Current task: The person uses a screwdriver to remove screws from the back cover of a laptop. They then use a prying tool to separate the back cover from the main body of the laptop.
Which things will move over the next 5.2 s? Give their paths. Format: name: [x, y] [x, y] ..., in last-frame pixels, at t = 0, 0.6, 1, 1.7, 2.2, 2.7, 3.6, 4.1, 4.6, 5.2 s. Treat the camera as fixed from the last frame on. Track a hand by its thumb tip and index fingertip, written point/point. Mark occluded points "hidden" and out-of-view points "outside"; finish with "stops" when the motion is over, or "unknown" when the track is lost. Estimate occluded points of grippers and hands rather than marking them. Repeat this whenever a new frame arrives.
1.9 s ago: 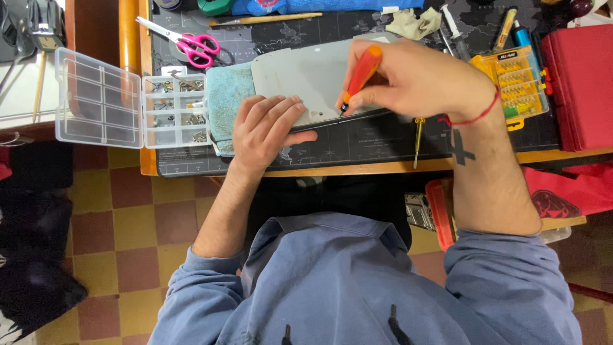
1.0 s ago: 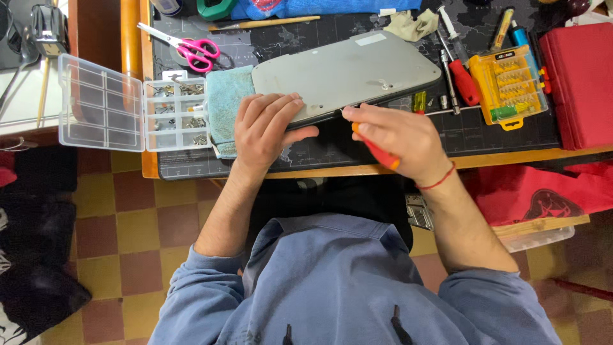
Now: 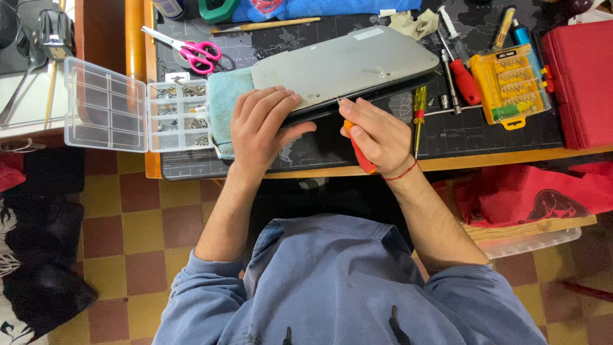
gray laptop: [343, 69] [341, 70] [344, 66] [339, 62] [337, 60] [337, 60] [335, 58] [340, 57] [342, 54] [346, 55]
red-orange screwdriver: [357, 143] [356, 145] [352, 143] [348, 139] [345, 136] [344, 135] [360, 80] [348, 125] [345, 124] [343, 125]
left hand: [314, 121]/[298, 97] [319, 133]/[304, 99] [319, 122]/[308, 95] [314, 107]/[315, 90] [313, 101]/[320, 97] [314, 99]/[318, 95] [316, 96]/[318, 94] [315, 94]/[321, 89] stops
right hand: [339, 125]/[344, 125] [342, 128]/[347, 128] [345, 124]/[344, 127] [339, 116]/[339, 122] [336, 116]/[334, 120] [334, 114]/[334, 117] [340, 88]/[342, 82] [330, 118]/[333, 104] [325, 123]/[337, 91] [425, 101]/[433, 86]

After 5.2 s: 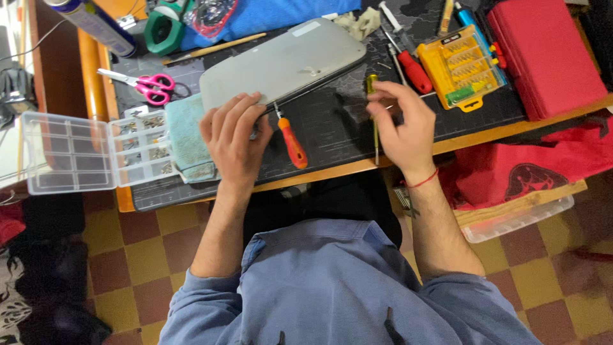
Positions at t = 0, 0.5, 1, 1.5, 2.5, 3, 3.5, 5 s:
yellow flathead screwdriver: [374, 115] [372, 105] [404, 81] [349, 112] [330, 140] [332, 135] [341, 94] [316, 89]
right hand: [369, 100]/[374, 85] [360, 108]/[377, 89] [410, 82]/[423, 61] [340, 111]/[348, 103] [320, 141]/[318, 148] [322, 138]/[322, 142] [318, 100]/[325, 97] [302, 99]/[292, 100]

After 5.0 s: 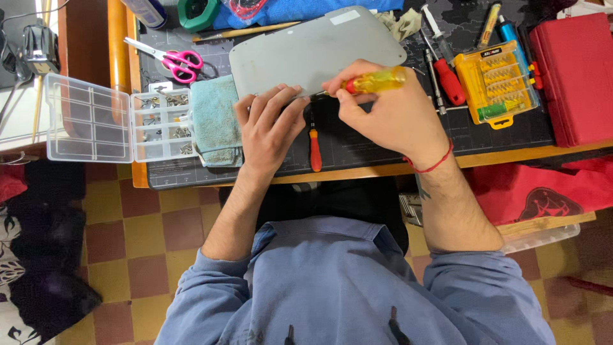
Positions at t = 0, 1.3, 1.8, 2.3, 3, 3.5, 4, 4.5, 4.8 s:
gray laptop: [315, 56] [320, 50] [322, 49] [324, 47] [318, 48] [323, 46] [325, 47] [330, 56] [334, 60]
yellow flathead screwdriver: [359, 85] [349, 140] [363, 135] [356, 137] [371, 50] [363, 127] [357, 137] [397, 130] [402, 133]
left hand: [303, 104]/[304, 99] [298, 91]/[308, 87] [299, 87]/[308, 81] [300, 85]/[310, 79] [295, 87]/[312, 87] [302, 88]/[314, 83] [306, 91]/[315, 86] [323, 109]/[330, 100] [330, 114]/[337, 106]
right hand: [342, 94]/[332, 94] [334, 146]/[324, 131] [342, 125]/[332, 115] [336, 131]/[325, 124] [347, 64]/[340, 56] [335, 120]/[335, 116] [342, 135]/[339, 129] [375, 134]/[370, 134] [403, 137]/[376, 122]

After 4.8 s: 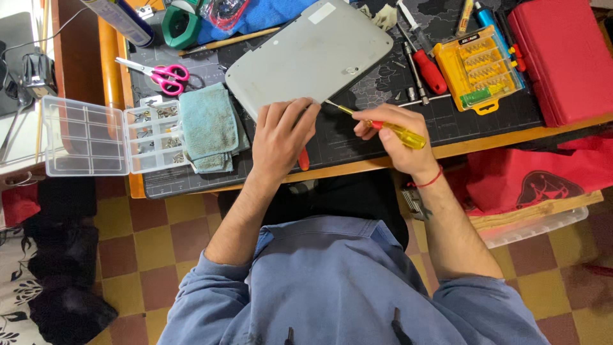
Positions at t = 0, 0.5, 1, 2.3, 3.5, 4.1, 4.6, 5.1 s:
gray laptop: [308, 61] [303, 58] [294, 54] [292, 46] [284, 55] [275, 65] [281, 66] [275, 66]
yellow flathead screwdriver: [379, 126] [369, 112] [354, 87] [342, 113] [327, 120] [322, 123] [320, 132] [311, 128]
left hand: [311, 114]/[316, 106] [296, 106]/[294, 96] [293, 103]/[275, 83] [286, 82]/[268, 64] [268, 81]/[248, 76] [248, 84]/[248, 92] [249, 89]/[251, 93] [252, 79]/[252, 83]
right hand: [379, 129]/[355, 118] [358, 114]/[345, 107] [338, 85]/[329, 88] [335, 121]/[315, 103] [300, 117]/[299, 106] [297, 122]/[297, 109] [294, 129]/[293, 115] [285, 124]/[286, 110]

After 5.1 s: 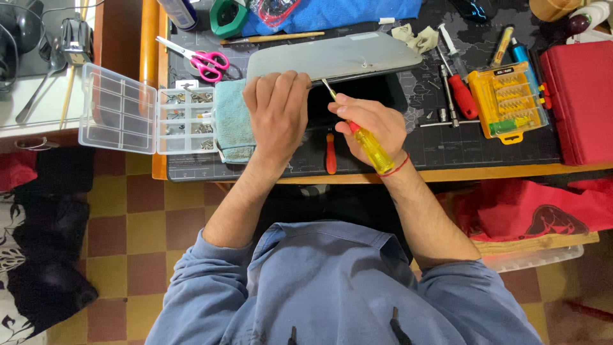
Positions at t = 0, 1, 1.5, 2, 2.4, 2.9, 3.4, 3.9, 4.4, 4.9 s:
gray laptop: [331, 67] [331, 61] [333, 58] [331, 58] [342, 56] [343, 58] stops
yellow flathead screwdriver: [359, 132] [326, 134] [327, 130] [332, 132] [365, 120] [367, 119] [379, 127] [380, 123] [380, 116] [372, 120]
left hand: [306, 76]/[305, 80] [310, 68]/[301, 71] [314, 67]/[303, 68] [315, 70]/[303, 72] [331, 70]/[320, 79] [328, 89]/[329, 86] [309, 104]/[321, 81] [318, 100]/[322, 82] [321, 100]/[327, 83] [321, 111]/[332, 94]
right hand: [335, 124]/[336, 111] [317, 123]/[314, 115] [320, 117]/[314, 111] [346, 120]/[314, 109] [359, 113]/[346, 100] [358, 117]/[358, 102] [370, 125]/[362, 113] [370, 119]/[365, 108] [374, 117]/[371, 105] [368, 119]/[368, 116]

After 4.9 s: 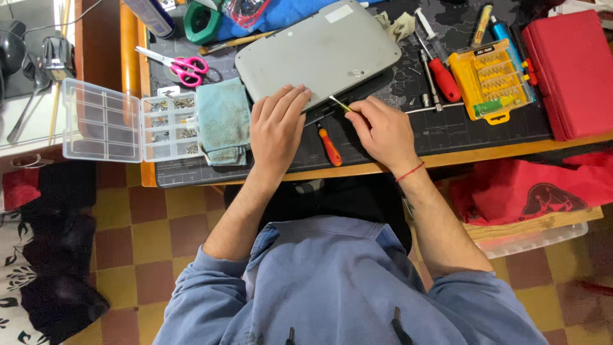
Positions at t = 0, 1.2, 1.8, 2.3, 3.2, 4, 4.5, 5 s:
gray laptop: [318, 56] [329, 55] [325, 59] [320, 63] [310, 65] stops
yellow flathead screwdriver: [352, 113] [365, 108] [362, 107] [357, 104] [363, 96] [350, 109] [354, 109] [381, 54]
left hand: [301, 108]/[308, 91] [320, 100]/[320, 83] [294, 103]/[293, 83] [286, 93]/[259, 71] [273, 86]/[237, 59] [269, 90]/[231, 60] [273, 91]/[263, 73] [260, 85]/[277, 70]
right hand: [349, 113]/[349, 110] [358, 105]/[357, 105] [356, 104]/[355, 105] [354, 112]/[346, 91] [355, 114]/[354, 101] [326, 91]/[333, 101] [326, 91]/[328, 95] [349, 50]/[366, 46]

